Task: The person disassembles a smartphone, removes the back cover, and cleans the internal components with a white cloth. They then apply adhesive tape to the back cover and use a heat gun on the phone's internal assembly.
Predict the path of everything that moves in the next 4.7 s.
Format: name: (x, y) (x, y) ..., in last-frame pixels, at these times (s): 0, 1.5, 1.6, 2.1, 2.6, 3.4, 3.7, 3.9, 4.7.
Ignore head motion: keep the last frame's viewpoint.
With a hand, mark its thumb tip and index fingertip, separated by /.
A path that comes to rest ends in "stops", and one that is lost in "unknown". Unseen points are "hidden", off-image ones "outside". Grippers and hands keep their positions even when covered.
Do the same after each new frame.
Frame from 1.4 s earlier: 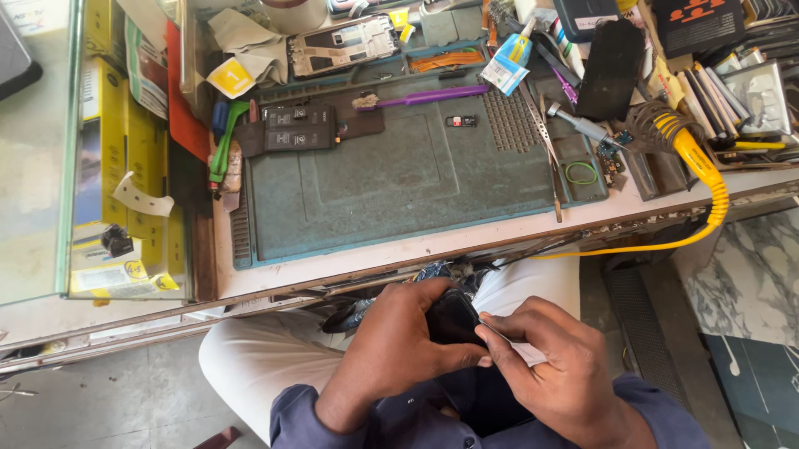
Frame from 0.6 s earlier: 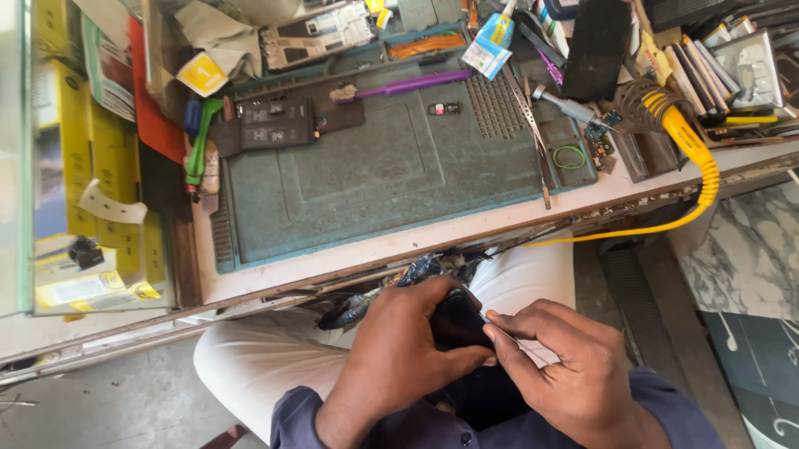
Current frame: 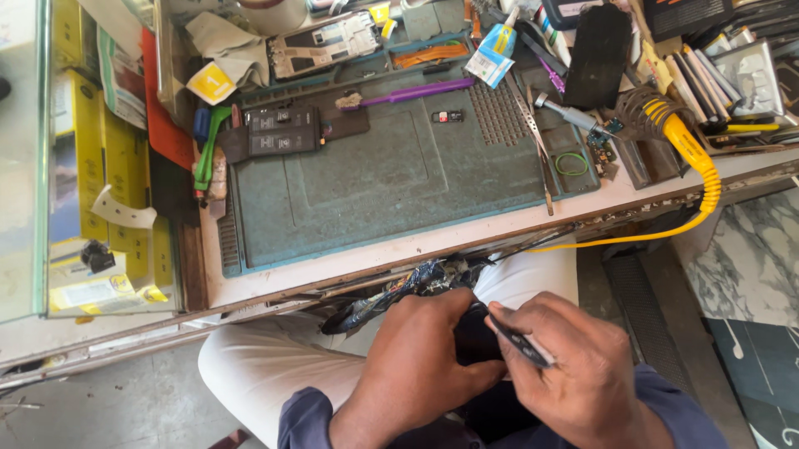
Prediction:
smartphone body: (474, 334) (504, 344) (502, 345) (502, 345) (499, 323) (497, 351) (507, 344) (498, 334) (480, 324)
thin metal pry tool: (521, 342) (541, 358) (532, 360) (550, 313) (559, 304) (533, 364) (557, 334) (570, 306) (528, 292)
left hand: (500, 364)/(465, 333) (528, 364)/(488, 329) (530, 358)/(488, 333) (547, 348)/(501, 308) (545, 355)/(473, 270) (531, 391)/(480, 305) (531, 375)/(481, 303) (518, 362)/(469, 300) (497, 354)/(454, 293)
right hand: (499, 330)/(499, 304) (561, 360)/(529, 320) (562, 361)/(527, 323) (555, 319)/(534, 297) (553, 310)/(550, 284) (559, 352)/(529, 325) (560, 336)/(539, 316) (545, 326)/(545, 308) (527, 328)/(539, 293)

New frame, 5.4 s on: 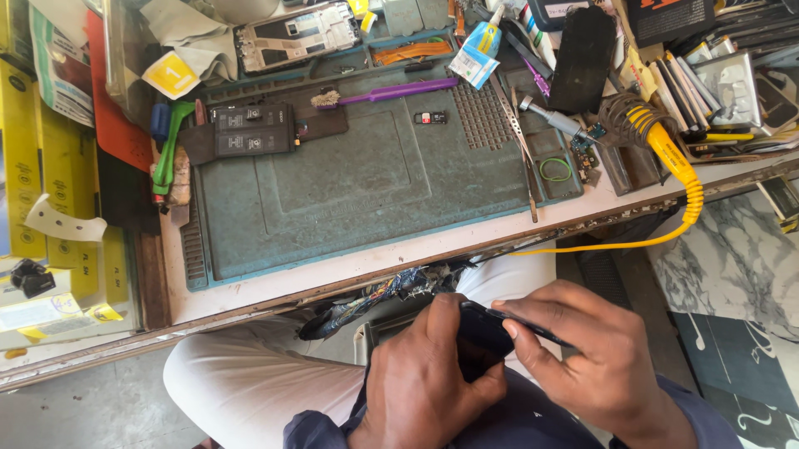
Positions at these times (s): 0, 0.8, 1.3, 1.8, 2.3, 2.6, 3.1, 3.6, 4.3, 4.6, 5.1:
smartphone body: (481, 339) (492, 346) (492, 349) (507, 360) (472, 323) (384, 319) (305, 308) (321, 218) (340, 206) (348, 209) (344, 213)
dark phone back cover: hidden hidden hidden hidden hidden hidden (319, 292) (329, 204) (345, 199) stops
thin metal pry tool: (532, 327) (554, 349) (532, 347) (525, 343) (573, 265) (552, 135) (524, 80) stops
left hand: (500, 371)/(458, 312) (508, 374)/(470, 309) (509, 378)/(469, 321) (518, 396)/(481, 338) (493, 361)/(450, 295) (409, 317)/(384, 255) (250, 270)/(297, 175) (268, 229)/(261, 136) (310, 253)/(267, 172) (305, 261)/(275, 186) (306, 266)/(273, 178)
right hand: (512, 328)/(505, 302) (525, 340)/(525, 314) (522, 341)/(516, 316) (531, 343)/(514, 315) (542, 265)/(520, 241) (543, 144)/(545, 93) (412, 327)/(409, 257) (391, 269)/(379, 199) (407, 236)/(374, 157) (416, 232)/(378, 157) (412, 238)/(373, 159)

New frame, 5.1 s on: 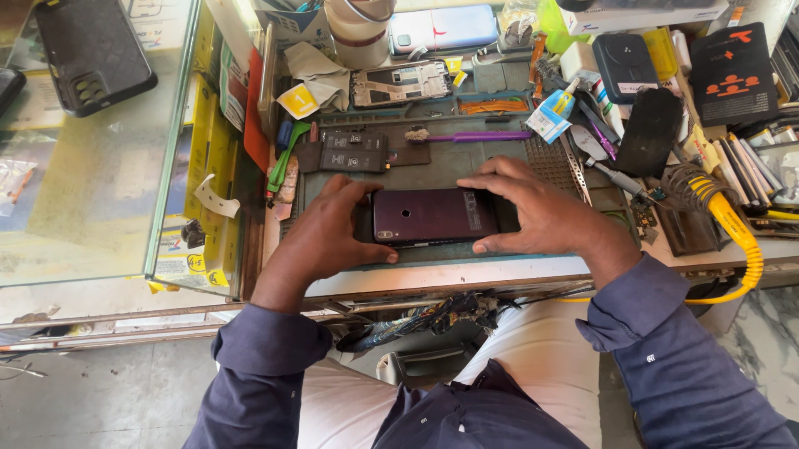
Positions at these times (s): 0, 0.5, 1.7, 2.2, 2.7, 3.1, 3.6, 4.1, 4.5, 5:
dark phone back cover: (434, 215) (439, 201) (515, 114) (497, 142) (489, 155) (488, 168) (480, 180) (461, 215) (470, 218) (469, 215)
left hand: (390, 261)/(378, 185) (341, 198)/(357, 184) (389, 236)/(380, 203) (391, 235)/(381, 201) (389, 237)/(381, 205) (388, 239)/(381, 206) (392, 236)/(378, 195) (414, 254)/(392, 169) (414, 248)/(393, 193) (410, 241)/(392, 198)
right hand: (481, 254)/(461, 184) (482, 243)/(464, 181) (586, 139)/(528, 144) (564, 157)/(515, 167) (557, 168)/(516, 181) (558, 163)/(520, 190) (548, 167)/(508, 197) (530, 174)/(510, 218) (523, 169)/(506, 211) (528, 163)/(500, 213)

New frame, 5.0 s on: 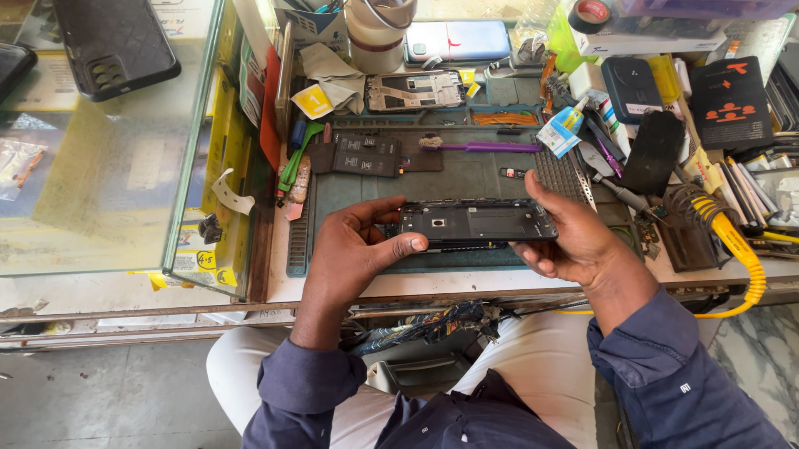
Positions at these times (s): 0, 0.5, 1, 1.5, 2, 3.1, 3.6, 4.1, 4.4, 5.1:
smartphone body: (449, 246) (449, 246) (449, 246) (449, 246) (449, 246) (449, 246) (449, 246) (449, 246) (449, 246) (448, 221)
dark phone back cover: (477, 222) (475, 191) (434, 170) (374, 153) (410, 183) (449, 224) (450, 229) (418, 183) (396, 175) (377, 163)
left hand: (422, 244)/(401, 202) (421, 215)/(397, 158) (366, 168)/(360, 133) (307, 169)/(294, 138) (346, 196)/(337, 167) (392, 216)/(389, 192) (397, 223)/(394, 197) (356, 194)/(352, 170) (335, 188)/(328, 163) (318, 188)/(308, 164)
right hand: (534, 175)/(506, 222) (547, 138)/(520, 182) (542, 130)/(509, 163) (459, 205)/(465, 196) (520, 184)/(521, 184) (509, 193)/(505, 177) (467, 201)/(471, 191) (521, 185)/(522, 177) (520, 219)/(520, 208) (471, 258)/(457, 191)

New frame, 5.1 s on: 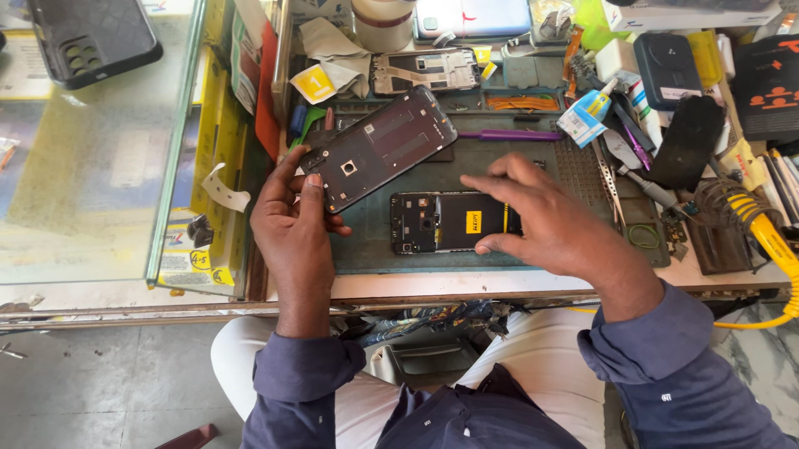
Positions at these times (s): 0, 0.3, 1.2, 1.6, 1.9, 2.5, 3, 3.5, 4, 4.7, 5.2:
smartphone body: (457, 222) (461, 212) (465, 225) (454, 233) (452, 232) (434, 211) stops
dark phone back cover: (380, 148) (374, 147) (372, 147) (378, 148) (378, 152) (387, 156) (460, 235) (454, 238) (462, 240) (451, 228) (467, 246)
left hand: (315, 176)/(304, 149) (310, 178)/(297, 148) (310, 178)/(296, 149) (315, 176)/(301, 146) (318, 178)/(305, 148) (327, 181)/(314, 148) (409, 229)/(407, 199) (412, 233)/(410, 203) (418, 234)/(414, 203) (383, 228)/(383, 198) (405, 242)/(405, 212)
right hand: (480, 254)/(467, 180) (482, 224)/(476, 180) (488, 222)/(477, 195) (468, 223)/(461, 197) (467, 216)/(469, 195) (470, 187)/(477, 181) (468, 215)/(477, 202) (454, 214)/(463, 205) (462, 215)/(467, 203) (549, 212)/(555, 200) (544, 217)/(556, 207)

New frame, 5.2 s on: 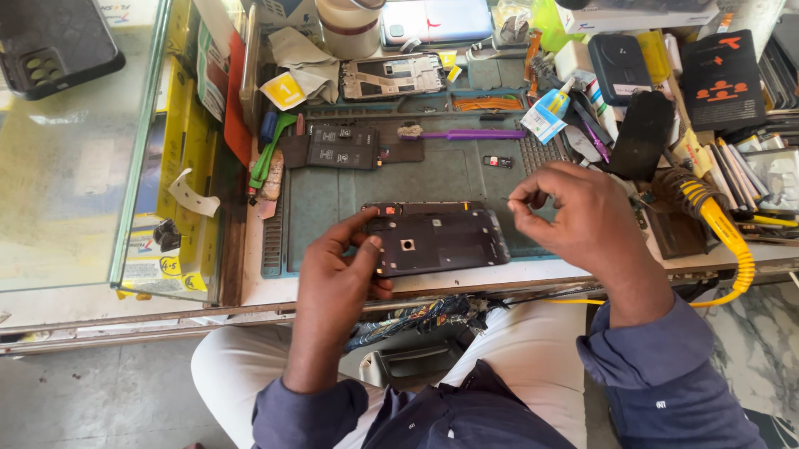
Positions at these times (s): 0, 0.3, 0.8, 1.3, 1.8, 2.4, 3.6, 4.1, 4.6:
dark phone back cover: (437, 242) (450, 247) (442, 249) (437, 249) (439, 248) (436, 234) (430, 219) stops
brown tape roll: (351, 4) (351, 4) (351, 4) (351, 4) (351, 4) (351, 4) outside outside (443, 9)
left hand: (377, 242)/(377, 214) (392, 244)/(393, 215) (392, 242)/(391, 213) (392, 239)/(391, 210) (393, 239)/(392, 211) (374, 232)/(372, 202) (349, 16)/outside outside (400, 7)/outside
right hand: (508, 210)/(518, 200) (473, 230)/(486, 222) (428, 230)/(440, 220) (415, 225)/(429, 214) (410, 219)/(428, 210) (473, 277)/(464, 207) (493, 215)/(500, 189) (494, 214)/(498, 193) (496, 215)/(500, 197)

